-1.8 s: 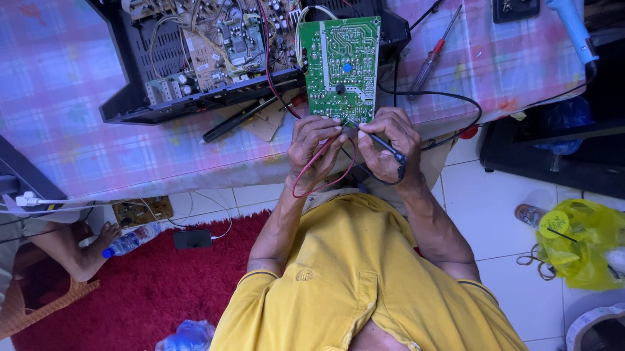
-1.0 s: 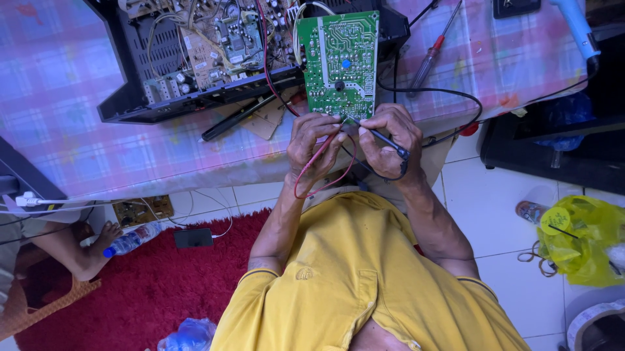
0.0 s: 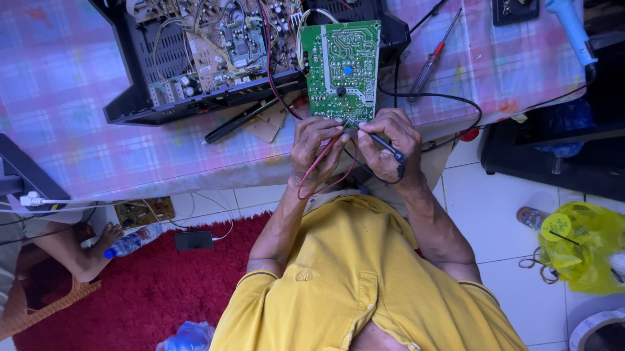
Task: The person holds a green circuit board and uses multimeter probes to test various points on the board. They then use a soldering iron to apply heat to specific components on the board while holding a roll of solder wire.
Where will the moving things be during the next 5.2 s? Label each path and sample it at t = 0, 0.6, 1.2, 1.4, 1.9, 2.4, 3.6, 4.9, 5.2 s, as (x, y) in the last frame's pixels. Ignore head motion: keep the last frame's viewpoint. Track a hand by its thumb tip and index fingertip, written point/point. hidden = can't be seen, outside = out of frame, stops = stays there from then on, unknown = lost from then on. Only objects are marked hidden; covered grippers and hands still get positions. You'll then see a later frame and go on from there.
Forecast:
red multimeter probe: (326, 150) (316, 155) (307, 145) (294, 145) (298, 139) stops
black multimeter probe: (382, 141) (391, 136) (393, 145) (390, 148) (377, 139) (376, 133) (380, 138) (394, 130) (390, 127)
left hand: (349, 135)/(344, 131) (335, 147)/(329, 139) (321, 135)/(314, 128) (303, 131)/(306, 123) (335, 128)/(307, 102) (329, 128)/(307, 104) stops
right hand: (360, 130)/(362, 130) (372, 124)/(372, 122) (372, 131)/(371, 126) (367, 135)/(368, 130) (359, 130)/(361, 118) (363, 125)/(362, 109) (364, 131)/(364, 119) (384, 126)/(384, 107) (370, 128)/(383, 102)

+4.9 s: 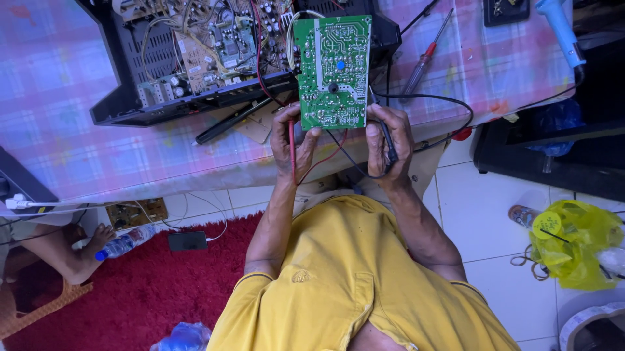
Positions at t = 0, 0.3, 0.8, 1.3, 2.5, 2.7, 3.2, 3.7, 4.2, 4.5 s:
green circuit board: (333, 72) (333, 73) (334, 73) (336, 78) (361, 74) (347, 70) (321, 68) (324, 67) (335, 61) (333, 61)
red multimeter probe: (292, 143) (292, 144) (294, 146) (299, 153) (325, 173) (317, 174) (284, 169) (283, 151) (287, 136) (287, 137)
black multimeter probe: (385, 132) (382, 129) (382, 123) (387, 125) (428, 107) (414, 112) (378, 113) (376, 114) (384, 104) (381, 105)
left hand: (318, 129)/(299, 108) (320, 129)/(299, 108) (322, 129)/(300, 108) (330, 135)/(308, 115) (356, 158)/(338, 130) (346, 156)/(324, 128) (298, 140)/(288, 112) (302, 118)/(297, 97) (307, 105)/(301, 91) (307, 108)/(301, 92)
right hand: (375, 128)/(375, 108) (361, 130)/(374, 103) (359, 126)/(376, 98) (364, 125)/(379, 98) (409, 112)/(428, 85) (395, 112)/(415, 86) (354, 114)/(382, 80) (350, 121)/(380, 80) (358, 103)/(391, 70) (355, 108)/(386, 73)

